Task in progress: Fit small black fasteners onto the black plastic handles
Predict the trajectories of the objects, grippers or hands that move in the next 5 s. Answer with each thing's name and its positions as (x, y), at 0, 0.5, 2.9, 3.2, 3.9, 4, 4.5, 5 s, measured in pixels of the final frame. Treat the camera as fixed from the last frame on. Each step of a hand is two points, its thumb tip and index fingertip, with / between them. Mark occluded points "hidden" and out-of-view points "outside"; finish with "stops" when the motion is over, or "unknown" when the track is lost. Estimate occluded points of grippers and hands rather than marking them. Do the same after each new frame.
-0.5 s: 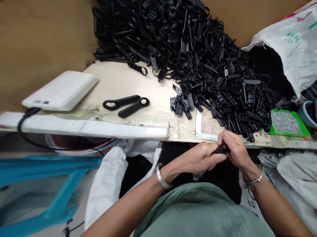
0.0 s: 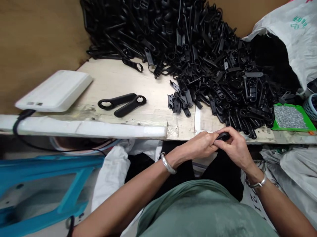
black plastic handle with ring end: (221, 137) (215, 136) (223, 140) (223, 142) (228, 150) (227, 150) (221, 141) (230, 144)
thin metal screwdriver: hidden hidden (274, 163) (265, 161) (242, 157) (241, 158) (245, 154) (243, 152)
left hand: (216, 144)/(222, 137) (210, 143)/(211, 145) (225, 128)/(229, 140) (223, 131)/(227, 143) (229, 138)/(226, 157) (225, 136)/(229, 159) (219, 130)/(223, 149) (235, 140)/(227, 147)
right hand: (214, 140)/(217, 135) (207, 139)/(209, 132) (278, 165)/(270, 157) unknown

